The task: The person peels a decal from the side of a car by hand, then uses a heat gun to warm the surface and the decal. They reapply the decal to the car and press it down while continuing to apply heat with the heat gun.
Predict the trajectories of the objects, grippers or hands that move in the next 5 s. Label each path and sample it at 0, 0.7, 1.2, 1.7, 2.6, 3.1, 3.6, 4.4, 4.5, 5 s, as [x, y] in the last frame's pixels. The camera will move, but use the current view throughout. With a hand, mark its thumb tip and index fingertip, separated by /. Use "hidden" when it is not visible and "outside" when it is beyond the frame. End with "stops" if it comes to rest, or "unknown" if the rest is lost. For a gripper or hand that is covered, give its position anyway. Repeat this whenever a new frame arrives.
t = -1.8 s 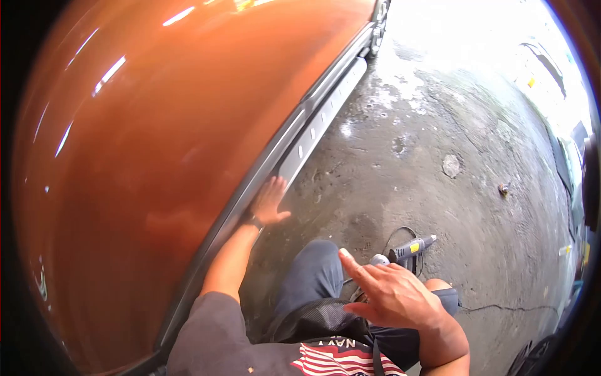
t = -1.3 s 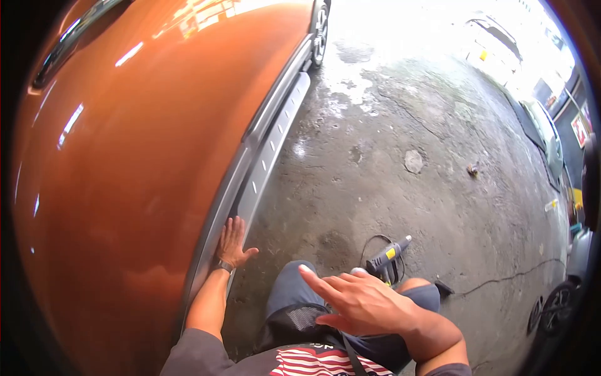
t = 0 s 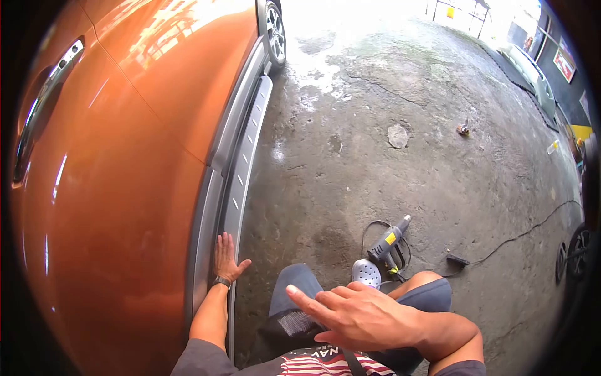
right hand: [322, 337]/[296, 288] [318, 368]/[280, 327] [313, 359]/[287, 311] [333, 356]/[318, 297] [329, 364]/[305, 313] [324, 362]/[296, 317] [326, 360]/[299, 315] [318, 365]/[298, 315] [322, 363]/[305, 312] [316, 357]/[291, 314]

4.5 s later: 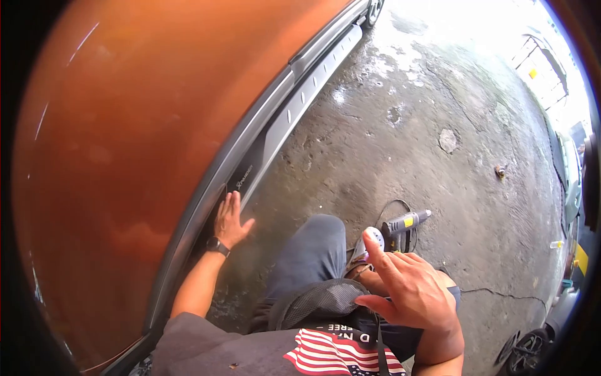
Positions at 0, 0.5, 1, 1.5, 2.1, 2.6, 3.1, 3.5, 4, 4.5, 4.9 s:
gray and yellow heat gun: [405, 224] [405, 224] [405, 224] [405, 224] [405, 224] [403, 224] [412, 206] [476, 140] [299, 183] [294, 203] [313, 196]
left hand: [250, 221]/[236, 192] [248, 220]/[238, 191] [251, 195]/[245, 172] [254, 189]/[250, 163] [260, 190]/[257, 161] [259, 312]/[252, 292] [244, 236]/[243, 219] [258, 208]/[240, 185] [242, 228]/[223, 207] stops
right hand: [358, 306]/[371, 236] [351, 297]/[357, 231] [359, 296]/[362, 229] [352, 298]/[348, 232] [339, 313]/[330, 249] [390, 252]/[402, 243] [411, 221]/[411, 224] [467, 173]/[466, 160] [318, 236]/[318, 219] [313, 251]/[311, 227] [327, 244]/[331, 219]

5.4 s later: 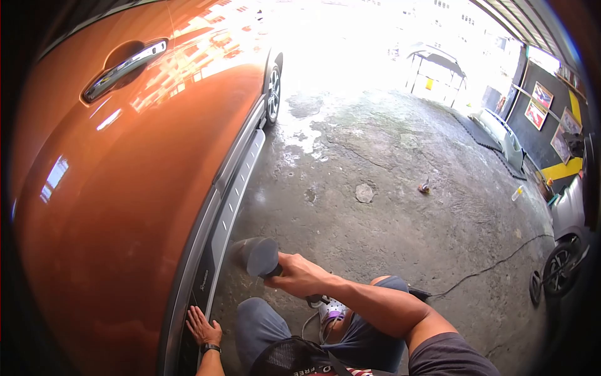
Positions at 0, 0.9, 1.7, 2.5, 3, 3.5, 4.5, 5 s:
gray and yellow heat gun: [255, 258] [258, 250] [256, 260] [265, 244] [267, 240] [268, 241] [275, 244] [278, 244]
right hand: [267, 283]/[266, 267] [271, 280]/[269, 270] [273, 284]/[273, 279] [277, 273]/[276, 265] [276, 270]/[277, 264] [281, 270]/[278, 260] [292, 274]/[287, 264] [295, 274]/[290, 263]

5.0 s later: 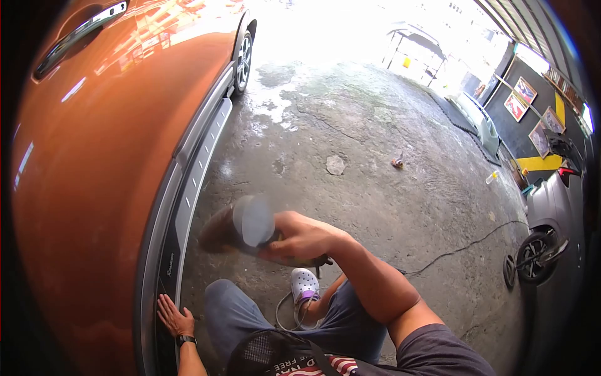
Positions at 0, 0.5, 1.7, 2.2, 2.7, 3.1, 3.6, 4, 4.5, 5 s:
gray and yellow heat gun: [241, 226] [240, 234] [239, 219] [238, 221] [243, 224] [242, 251] [242, 258] [233, 226] [234, 217] [230, 215]
right hand: [264, 261]/[257, 247] [264, 263]/[258, 252] [270, 252]/[270, 245] [269, 250]/[264, 235] [278, 248]/[272, 239] [284, 267]/[273, 249] [283, 270]/[270, 253] [262, 251]/[262, 241] [256, 244]/[257, 231] [254, 247]/[254, 237]

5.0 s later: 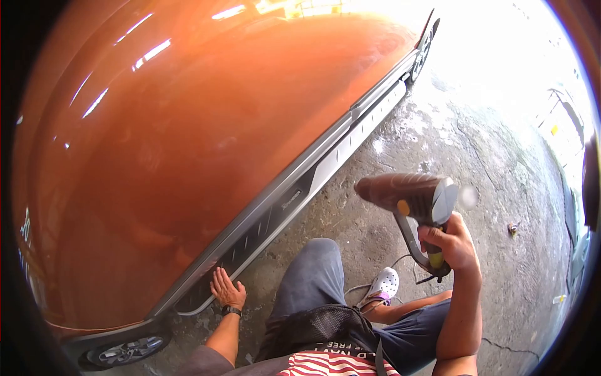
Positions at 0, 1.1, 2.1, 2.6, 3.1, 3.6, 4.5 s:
gray and yellow heat gun: [411, 196] [414, 206] [395, 206] [356, 213] [361, 208] [365, 213] [383, 195]
left hand: [237, 284]/[220, 268] [269, 249]/[268, 241] [297, 253]/[293, 249] [287, 261]/[284, 259] [286, 261]/[283, 261] [289, 259]/[288, 256] [301, 287]/[282, 266]
right hand: [417, 235]/[418, 226] [422, 242]/[423, 232] [402, 243]/[406, 238] [371, 248]/[374, 243] [376, 243]/[377, 238] [373, 241]/[368, 241] [384, 225]/[383, 214]

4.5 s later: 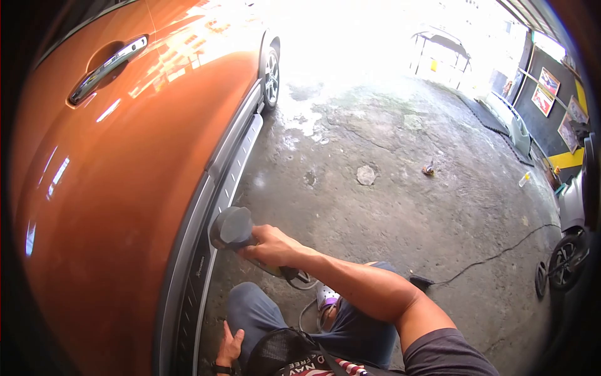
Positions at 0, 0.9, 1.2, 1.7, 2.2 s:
gray and yellow heat gun: [231, 230] [221, 269] [228, 238] [268, 197] [365, 164]
left hand: [242, 331]/[223, 321] [255, 332]/[235, 340] [256, 334]/[234, 340] [237, 316]/[224, 315] [216, 288]/[198, 269]
right hand: [242, 253]/[244, 244] [244, 290]/[240, 280] [242, 260]/[246, 254] [276, 213]/[269, 214] [359, 163]/[355, 165]

